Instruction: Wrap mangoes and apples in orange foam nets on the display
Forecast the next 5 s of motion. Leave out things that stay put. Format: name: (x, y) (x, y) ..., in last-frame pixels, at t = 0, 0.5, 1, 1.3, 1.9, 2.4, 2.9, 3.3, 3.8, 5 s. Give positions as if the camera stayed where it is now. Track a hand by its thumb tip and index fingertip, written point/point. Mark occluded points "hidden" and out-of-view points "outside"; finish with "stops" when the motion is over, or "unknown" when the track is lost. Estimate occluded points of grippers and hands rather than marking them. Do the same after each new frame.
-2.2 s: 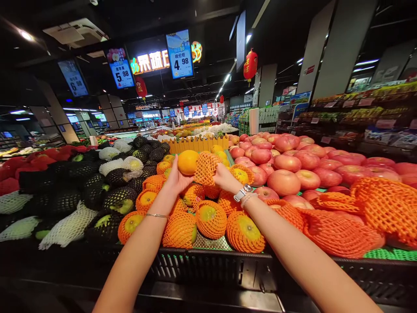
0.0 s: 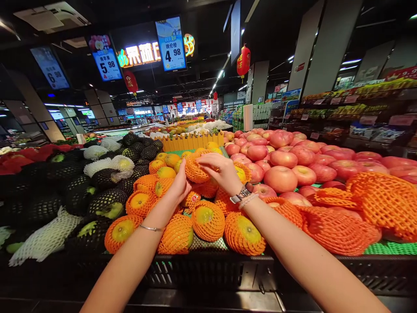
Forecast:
yellow-orange fruit: (197, 168) (194, 160) (201, 158) (199, 159) (196, 151) (180, 150) (191, 149) (202, 150) (191, 158) (186, 171)
orange foam net: (197, 168) (194, 160) (201, 153) (199, 153) (196, 149) (180, 149) (191, 148) (202, 153) (191, 159) (186, 171)
left hand: (187, 159)/(198, 158) (185, 160)/(195, 157) (195, 163)/(188, 156) (191, 162)/(192, 162) (198, 168)/(187, 145) (188, 165)/(172, 154) (186, 166)/(183, 157) (198, 181)/(160, 138) (192, 158)/(187, 149) (195, 155)/(189, 147)
right hand: (202, 165)/(195, 163) (192, 174)/(199, 147) (205, 156)/(203, 157) (199, 165)/(201, 162) (204, 155)/(196, 145) (205, 162)/(201, 166) (219, 149)/(200, 144) (194, 168)/(211, 135) (197, 171)/(203, 139) (251, 149)/(250, 147)

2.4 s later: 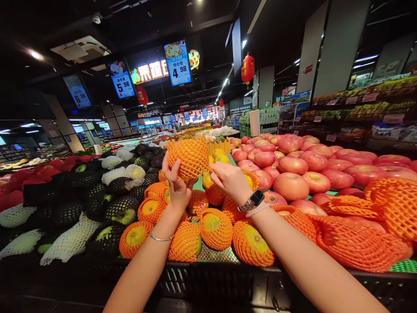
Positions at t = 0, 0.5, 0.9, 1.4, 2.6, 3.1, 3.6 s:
yellow-orange fruit: (188, 159) (197, 158) (208, 158) (198, 167) (192, 178) (172, 194) (172, 194)
orange foam net: (188, 158) (198, 157) (208, 161) (198, 167) (191, 178) (173, 194) (173, 194)
orange foam net: (394, 205) (394, 205) (394, 205) (394, 205) (394, 205) outside (245, 139)
left hand: (195, 173)/(180, 163) (194, 174)/(190, 167) (205, 189)/(169, 149) (199, 167)/(194, 157) (202, 163)/(196, 155) outside (223, 142)/(224, 141)
right hand: (212, 170)/(208, 173) (224, 158)/(206, 153) (201, 176)/(217, 144) (204, 178)/(209, 149) (258, 156)/(256, 153) (222, 172)/(225, 174) (229, 159)/(228, 162)

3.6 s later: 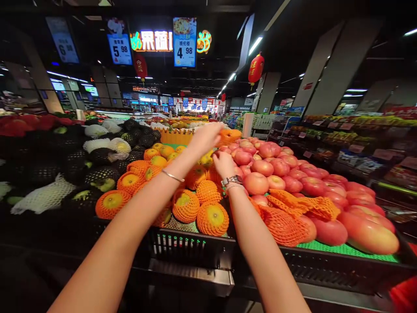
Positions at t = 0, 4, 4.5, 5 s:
yellow-orange fruit: (207, 159) (182, 163) (186, 161) (188, 160)
orange foam net: (228, 136) (196, 167) (192, 164) (191, 161)
left hand: (207, 133)/(209, 132) (183, 152)/(191, 154) stops

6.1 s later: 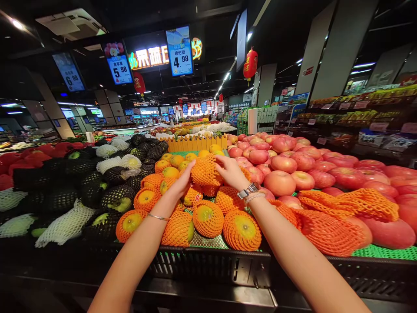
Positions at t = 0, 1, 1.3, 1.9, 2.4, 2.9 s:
yellow-orange fruit: (205, 171) hidden hidden (211, 160) (205, 167) (203, 165)
orange foam net: (207, 171) hidden hidden (211, 160) (205, 167) (203, 165)
left hand: (195, 159)/(205, 160) (209, 170)/(199, 160) (201, 166)/(198, 161) (203, 169)/(195, 151) (205, 180)/(208, 157) (203, 176)/(201, 155)

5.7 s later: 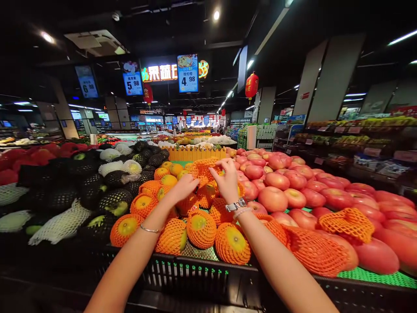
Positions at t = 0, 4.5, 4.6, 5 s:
orange foam net: (206, 170) (210, 182) (210, 182) (202, 177)
right hand: (211, 166)/(215, 168) (213, 188)/(206, 187) (211, 187)/(203, 187) (215, 178)/(209, 175)

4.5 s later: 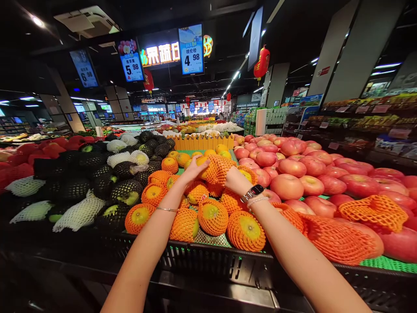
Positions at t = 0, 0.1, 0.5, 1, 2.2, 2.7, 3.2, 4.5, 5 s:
yellow-orange fruit: hidden (204, 165) (206, 167) (211, 170) (213, 168) (215, 169) (212, 161) (215, 164) (215, 164)
orange foam net: (220, 170) (220, 171) (212, 166) (216, 170) (213, 168) (214, 171) (212, 161) (215, 164) (215, 164)
right hand: (222, 177)/(215, 176) (220, 176)/(211, 176) (224, 167)/(218, 164) (224, 173)/(217, 162) (220, 173)/(214, 157) (221, 178)/(214, 158) (212, 172)/(216, 149) (226, 157)/(223, 157) (247, 145)/(242, 146)

